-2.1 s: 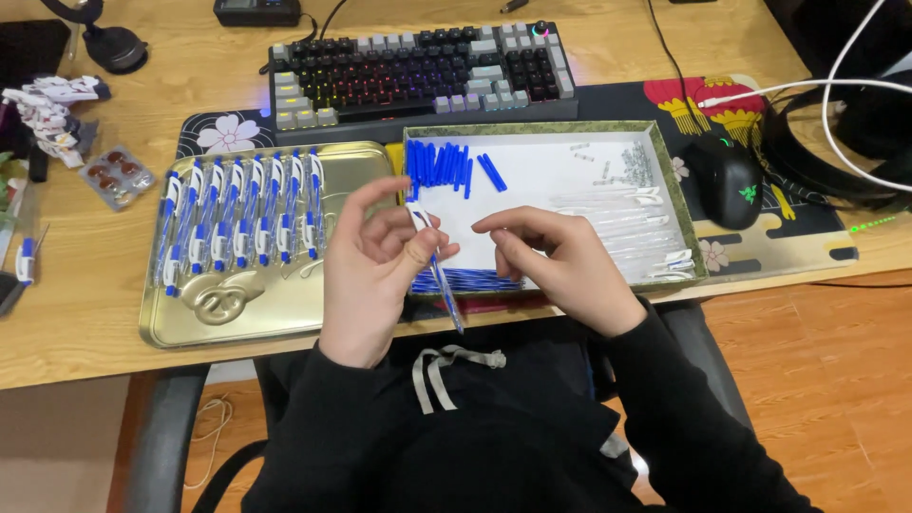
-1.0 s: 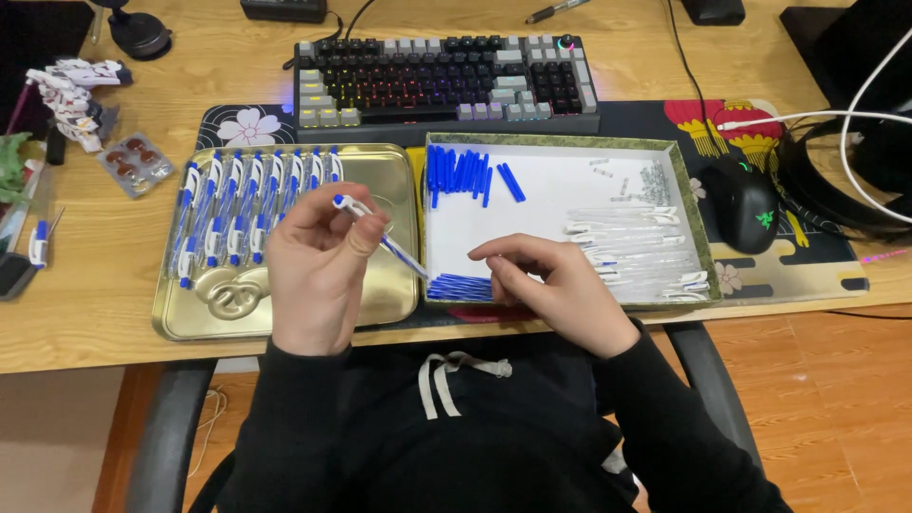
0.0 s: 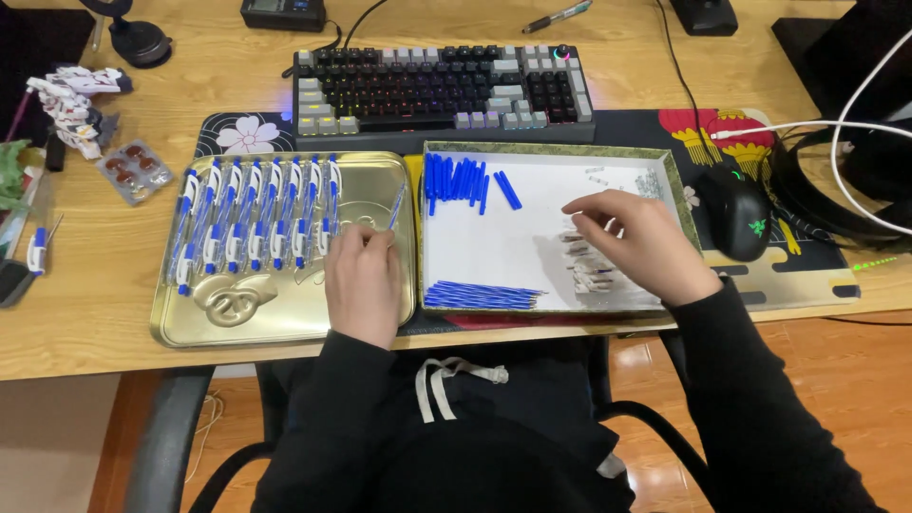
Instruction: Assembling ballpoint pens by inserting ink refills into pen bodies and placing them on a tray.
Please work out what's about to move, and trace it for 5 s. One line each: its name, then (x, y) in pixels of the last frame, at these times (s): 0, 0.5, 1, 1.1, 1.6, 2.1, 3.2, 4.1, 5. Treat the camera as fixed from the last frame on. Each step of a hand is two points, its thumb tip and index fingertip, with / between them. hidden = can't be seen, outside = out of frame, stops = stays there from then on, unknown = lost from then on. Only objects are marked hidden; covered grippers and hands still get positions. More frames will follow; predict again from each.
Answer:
assembled blue and white pen: (389, 228) (367, 216) (347, 205) (345, 205) (344, 209) (341, 218) stops
clear pen barrel with white clip: hidden hidden (600, 234) (601, 237) (582, 210) (469, 254) (436, 242) (431, 226) (453, 248)
small metal spring: hidden hidden hidden hidden hidden hidden hidden (607, 149) (493, 214)
left hand: (388, 253)/(393, 240) (408, 254)/(413, 241) (354, 243)/(356, 235) (351, 240)/(352, 237) (383, 222)/(388, 210) (476, 259)/(473, 225) (445, 241)/(442, 217) (443, 241)/(432, 216) (467, 252)/(461, 233)
right hand: (577, 217)/(565, 206) (590, 244)/(585, 231) (599, 240)/(596, 225) (599, 240)/(596, 226) (567, 211)/(564, 193) (514, 187)/(511, 185) (598, 177)/(599, 172) (611, 155)/(612, 146) (496, 199)/(491, 186)

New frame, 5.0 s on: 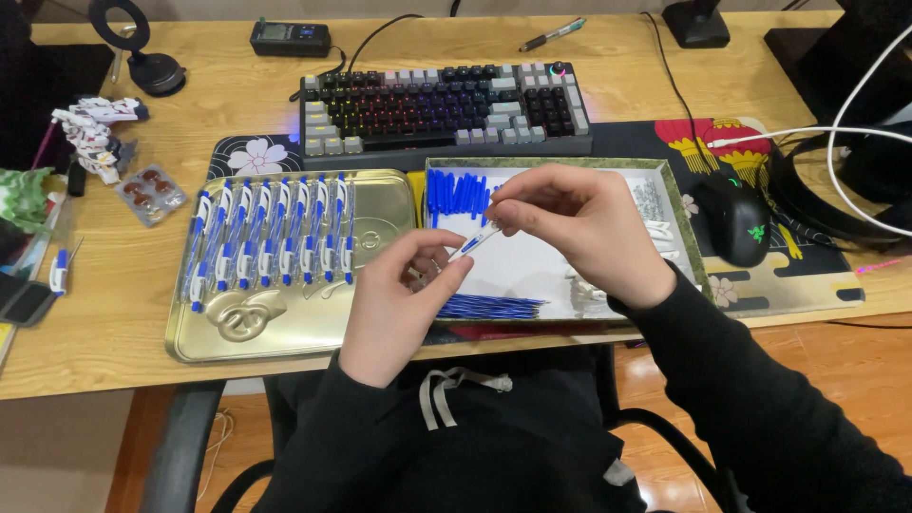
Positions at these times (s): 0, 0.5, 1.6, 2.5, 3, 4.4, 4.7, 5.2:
clear pen barrel with white clip: (453, 258) (446, 246) (411, 240) (371, 238) (431, 258) (406, 244) (410, 244) (416, 249)
thin blue ink refill: hidden hidden (483, 272) (462, 234) (511, 162) hidden hidden hidden
black computer mouse: (734, 219) (734, 219) (734, 219) (734, 219) (734, 219) (725, 203) (716, 199) (716, 198)
left hand: (467, 262)/(461, 243) (456, 252)/(452, 239) (430, 246)/(426, 234) (401, 225)/(404, 230) (452, 254)/(453, 232) (423, 237)/(426, 223) (427, 240)/(430, 225) (433, 244)/(438, 230)
right hand: (492, 210)/(487, 198) (501, 222)/(491, 207) (495, 278)/(496, 276) (497, 241)/(487, 234) (470, 218)/(467, 199) (700, 203)/(717, 164) (686, 201)/(695, 168) (691, 196)/(703, 167)

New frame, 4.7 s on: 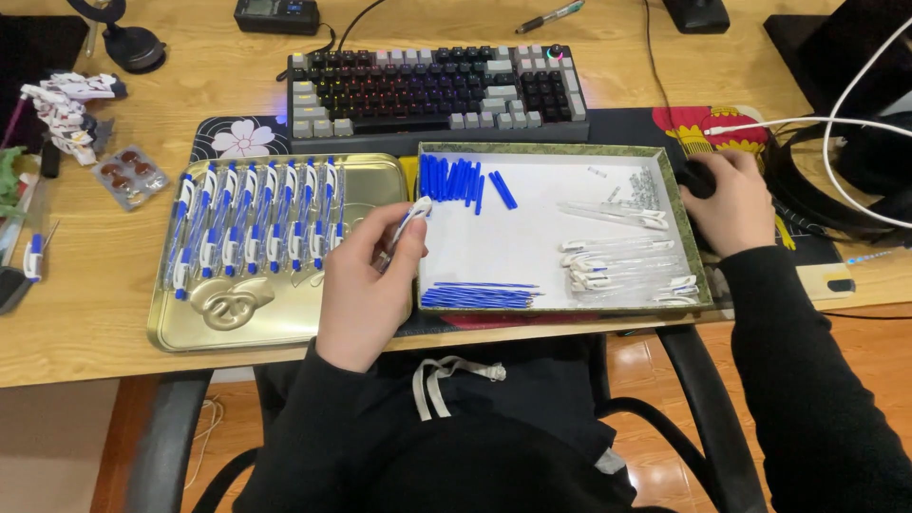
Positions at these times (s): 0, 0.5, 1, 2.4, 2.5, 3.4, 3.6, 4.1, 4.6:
clear pen barrel with white clip: (400, 232) (407, 237) (410, 235) (420, 246) (422, 242) (435, 266) (435, 267) (440, 274) (426, 278)
blue plastic pen plunger: (506, 190) (506, 190) (506, 190) (504, 178) (506, 164) (497, 230) (494, 238) (498, 242) (484, 252)
left hand: (418, 228)/(422, 213) (425, 233)/(430, 218) (425, 233)/(428, 219) (436, 242)/(444, 231) (434, 241)/(442, 212) (463, 245)/(469, 242) (467, 249)/(467, 243) (475, 257)/(477, 253) (474, 255)/(470, 230)
right hand: (681, 190)/(692, 156) (687, 185)/(700, 156) (691, 166)/(713, 139) (507, 186)/(505, 173) (507, 174)/(505, 159) (496, 230)/(495, 213) (503, 224)/(493, 217) (502, 233)/(500, 219) (483, 255)/(476, 243)

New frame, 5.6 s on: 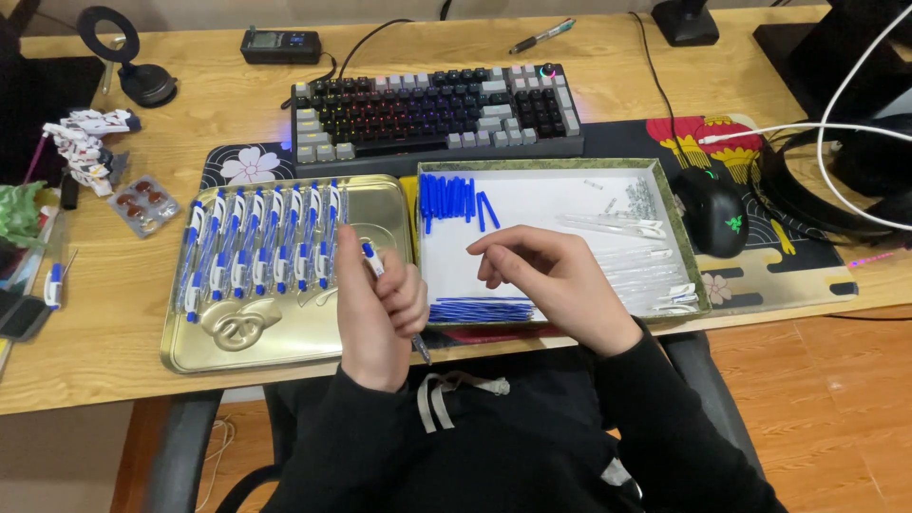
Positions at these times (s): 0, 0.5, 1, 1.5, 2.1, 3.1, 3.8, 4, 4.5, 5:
clear pen barrel with white clip: (395, 298) (373, 295) (366, 242) (382, 221) hidden hidden (347, 225) stops
clear pen barrel with white clip: hidden hidden hidden hidden hidden (591, 219) (493, 202) (471, 188) (457, 209) (460, 232)
blue plastic pen plunger: (369, 252) (370, 210) (370, 182) (382, 197) hidden hidden (347, 180) stops
left hand: (343, 231)/(379, 297) (342, 229)/(358, 275) (373, 208)/(371, 197) (375, 218)/(372, 212) (352, 204)/(354, 200) (353, 196)/(354, 192) (509, 206)/(510, 193) (461, 228)/(473, 218) (434, 246)/(451, 234) (448, 245)/(461, 236)
right hand: (492, 251)/(471, 251) (499, 235)/(474, 247) (482, 252)/(459, 261) (489, 259)/(479, 257) (472, 302)/(472, 295) (599, 233)/(595, 222) (516, 184)/(521, 155) (537, 167)/(537, 154) (622, 180)/(618, 181) (621, 186)/(617, 183)

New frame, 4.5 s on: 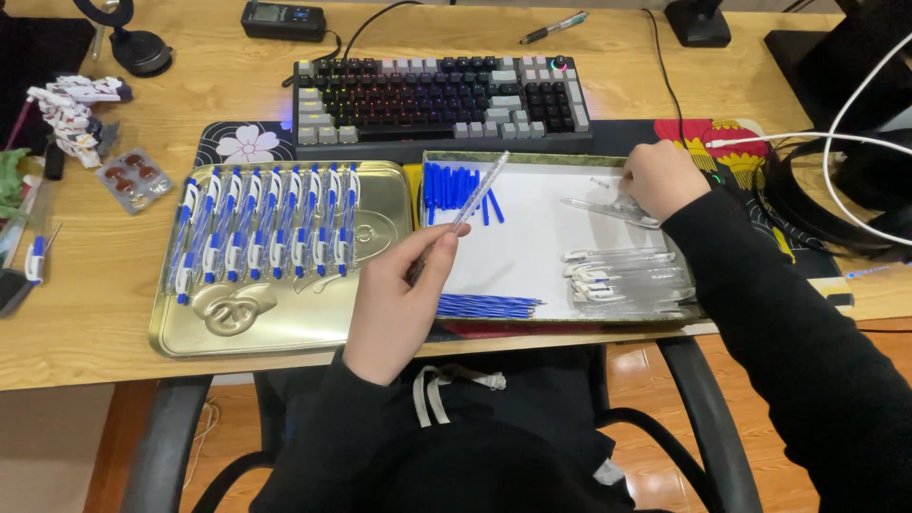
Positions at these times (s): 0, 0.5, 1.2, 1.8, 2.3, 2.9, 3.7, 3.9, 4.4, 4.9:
clear pen barrel with white clip: (473, 204) (475, 228) (476, 231) (476, 236) (476, 236) (447, 251) (453, 267) (450, 265) (426, 252) (425, 252)
small metal spring: hidden hidden hidden hidden hidden (634, 174) (497, 233) (488, 239) hidden hidden
left hand: (448, 240)/(465, 229) (462, 240)/(474, 231) (457, 241)/(472, 237) (461, 243)/(475, 239) (459, 247)/(473, 242) (461, 252)/(462, 243) (472, 265)/(483, 237) (472, 265)/(484, 236) (446, 254)/(446, 237) (448, 249)/(446, 229)
right hand: (630, 182)/(626, 183) (630, 188)/(625, 185) (636, 193)/(626, 189) (636, 194)/(629, 186) (634, 198)/(624, 183) (642, 179)/(632, 163) (505, 234)/(499, 201) (496, 245)/(485, 217) (488, 285)/(492, 272) (486, 300)/(491, 297)

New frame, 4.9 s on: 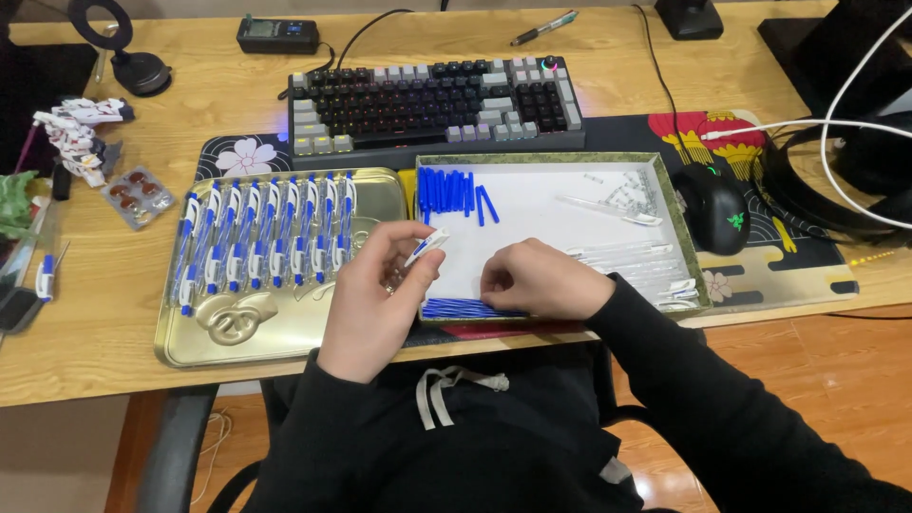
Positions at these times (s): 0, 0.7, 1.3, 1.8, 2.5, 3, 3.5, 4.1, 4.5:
clear pen barrel with white clip: (413, 256) (415, 260) (415, 263) (416, 273) (381, 256) (431, 266) (431, 266) (404, 257) (393, 251)
thin blue ink refill: hidden hidden (479, 284) (490, 265) (475, 264) (530, 165) (523, 183) hidden hidden
left hand: (436, 253)/(433, 233) (435, 256)/(438, 242) (436, 261)/(437, 241) (457, 270)/(459, 259) (427, 245)/(413, 253) (455, 256)/(465, 228) (456, 260)/(466, 234) (425, 245)/(423, 232) (408, 242)/(403, 227)
right hand: (480, 302)/(486, 300) (479, 298)/(485, 296) (482, 288)/(488, 288) (505, 255)/(504, 266) (502, 277)/(502, 273) (488, 220)/(489, 206) (473, 229)/(473, 219) (469, 241)/(462, 212) (480, 243)/(475, 223)

